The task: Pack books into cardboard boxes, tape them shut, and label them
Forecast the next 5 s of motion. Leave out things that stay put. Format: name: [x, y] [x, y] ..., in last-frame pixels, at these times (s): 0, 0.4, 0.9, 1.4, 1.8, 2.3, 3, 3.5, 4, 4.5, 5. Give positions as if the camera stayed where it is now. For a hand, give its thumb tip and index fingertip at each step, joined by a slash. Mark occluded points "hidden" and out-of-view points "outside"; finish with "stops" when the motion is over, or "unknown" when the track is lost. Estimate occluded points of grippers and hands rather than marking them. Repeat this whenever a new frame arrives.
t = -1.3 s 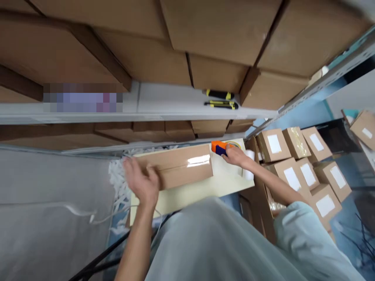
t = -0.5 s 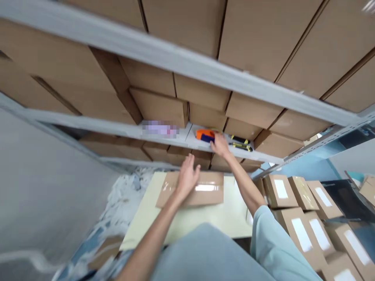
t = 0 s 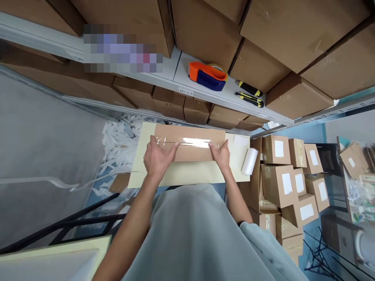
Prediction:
flat brown cardboard box: [190, 144] [194, 141] [184, 146] [187, 154] [187, 155] [187, 156] [174, 153] stops
orange and blue tape dispenser: [208, 76] [208, 76] [208, 76] [208, 76] [208, 76] [208, 76] [208, 76] [205, 74] [213, 167] [229, 244] [241, 278]
left hand: [176, 144]/[155, 137] [166, 138]/[162, 136] [155, 160]/[139, 152] [160, 173]/[156, 168] [160, 154]/[157, 147] [152, 158]/[147, 156] [156, 138]/[150, 126] [193, 145]/[191, 135] [208, 191]/[205, 183] [221, 267]/[214, 254] outside
right hand: [210, 145]/[224, 138] [219, 144]/[219, 140] [203, 163]/[211, 157] [198, 183]/[207, 172] [204, 166]/[210, 158] [208, 168]/[211, 164] [207, 128]/[217, 114] [208, 87]/[208, 74] [213, 174]/[204, 162] [229, 256]/[215, 240] [240, 267]/[237, 257]

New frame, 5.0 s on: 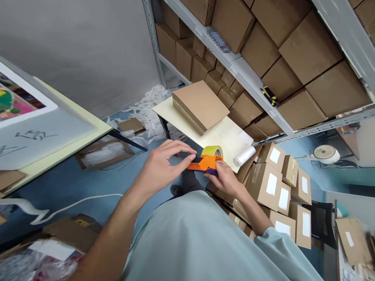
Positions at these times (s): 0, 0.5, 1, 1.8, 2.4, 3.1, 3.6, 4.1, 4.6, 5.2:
flat brown cardboard box: [200, 107] [200, 107] [200, 107] [190, 102] [195, 105] [202, 107] [198, 103] [200, 103] [204, 105] [195, 107]
orange and blue tape dispenser: [207, 162] [215, 165] [220, 150] [218, 151] [216, 152] [231, 135] [221, 135] [215, 139] [226, 135] [217, 134]
left hand: [193, 154]/[196, 154] [193, 152]/[193, 156] [182, 130]/[183, 130] [190, 124]/[188, 123] unknown
right hand: [204, 174]/[205, 171] [216, 174]/[220, 173] [219, 157]/[221, 156] [216, 156]/[218, 156] [214, 156]/[214, 156] [232, 138]/[231, 139] [222, 139]/[219, 138] [217, 143]/[214, 143] [228, 141]/[226, 139] [219, 139]/[215, 135]

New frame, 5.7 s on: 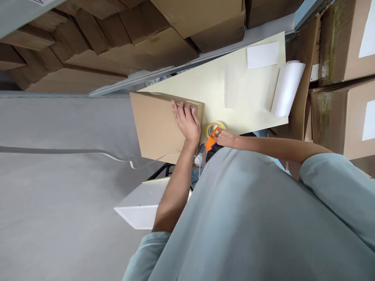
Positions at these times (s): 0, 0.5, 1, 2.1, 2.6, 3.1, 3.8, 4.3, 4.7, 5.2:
flat brown cardboard box: [166, 126] [173, 130] [174, 129] [166, 122] [165, 124] [162, 121] [165, 121] [162, 122] [158, 132] [130, 163]
orange and blue tape dispenser: [214, 135] [231, 89] [227, 91] [228, 79] [220, 98] [219, 111] [223, 112] [219, 119] [212, 109] hidden
left hand: [192, 108]/[193, 102] [210, 129]/[210, 125] [157, 91]/[147, 94] [203, 124]/[203, 116] [186, 116]/[175, 109] [175, 106]/[159, 97] [182, 110]/[181, 103] [185, 110]/[175, 100] [185, 112]/[174, 97] unknown
right hand: [219, 138]/[215, 137] [241, 92]/[239, 90] [234, 99]/[228, 97] [237, 84]/[233, 82] [226, 104]/[220, 100] [227, 115]/[221, 112] [230, 114]/[225, 113] [215, 130]/[215, 127] [210, 121]/[207, 121] unknown

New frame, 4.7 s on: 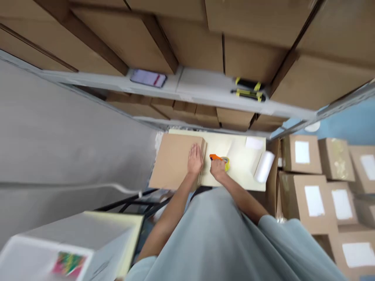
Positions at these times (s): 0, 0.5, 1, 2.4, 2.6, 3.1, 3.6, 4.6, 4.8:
flat brown cardboard box: [178, 162] [160, 171] [160, 171] [180, 155] [179, 156] [179, 158] [180, 163] [183, 165] [179, 165]
orange and blue tape dispenser: [219, 160] [205, 85] [206, 83] hidden hidden hidden hidden [210, 83] [210, 83]
left hand: [202, 156]/[200, 146] [200, 109]/[202, 94] [194, 134]/[194, 122] [198, 165]/[201, 157] [199, 166]/[202, 158] [198, 165]/[199, 156] [197, 161]/[199, 149] [157, 168]/[157, 158] [173, 172]/[173, 156]
right hand: [215, 167]/[212, 166] [207, 98]/[210, 87] [208, 88]/[211, 82] [201, 176]/[202, 172] [205, 174]/[205, 169] [206, 176]/[204, 172] [205, 182]/[206, 179] [211, 177]/[217, 168] [198, 174]/[209, 160]

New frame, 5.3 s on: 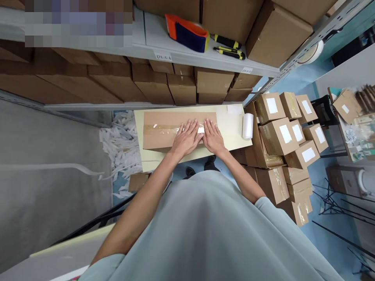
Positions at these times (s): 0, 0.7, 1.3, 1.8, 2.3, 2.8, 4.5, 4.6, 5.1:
flat brown cardboard box: [179, 130] [182, 115] [185, 129] [177, 128] stops
white shipping label: [234, 109] [234, 109] [234, 109] [234, 109] [234, 109] [230, 110] [226, 107] [227, 106] [222, 120]
left hand: [201, 135]/[200, 123] [152, 114]/[139, 110] [156, 136]/[154, 137] [222, 113]/[220, 110] [230, 134]/[226, 130] [227, 115]/[223, 112] [221, 104]/[220, 107] [222, 103]/[221, 107] [221, 115]/[216, 121]
right hand: [202, 133]/[203, 121] [211, 117]/[214, 111] [215, 144]/[216, 138] [237, 122]/[238, 117] [245, 126]/[242, 118] [234, 112]/[236, 110] [229, 112]/[225, 107] [229, 111]/[226, 107] [219, 125]/[218, 122]

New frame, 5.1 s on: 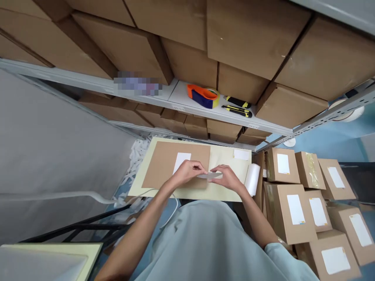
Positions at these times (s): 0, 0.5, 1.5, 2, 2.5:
white shipping label: [209, 176] [155, 177] [107, 181] [95, 185] [99, 190]
left hand: [208, 172]/[204, 175] [143, 187]/[161, 182] [55, 210]/[90, 200] [69, 216]/[93, 210] [65, 223]/[94, 214]
right hand: [208, 178]/[210, 173] [159, 176]/[167, 179] [93, 183]/[125, 173] [95, 184]/[124, 172] [103, 187]/[130, 177]

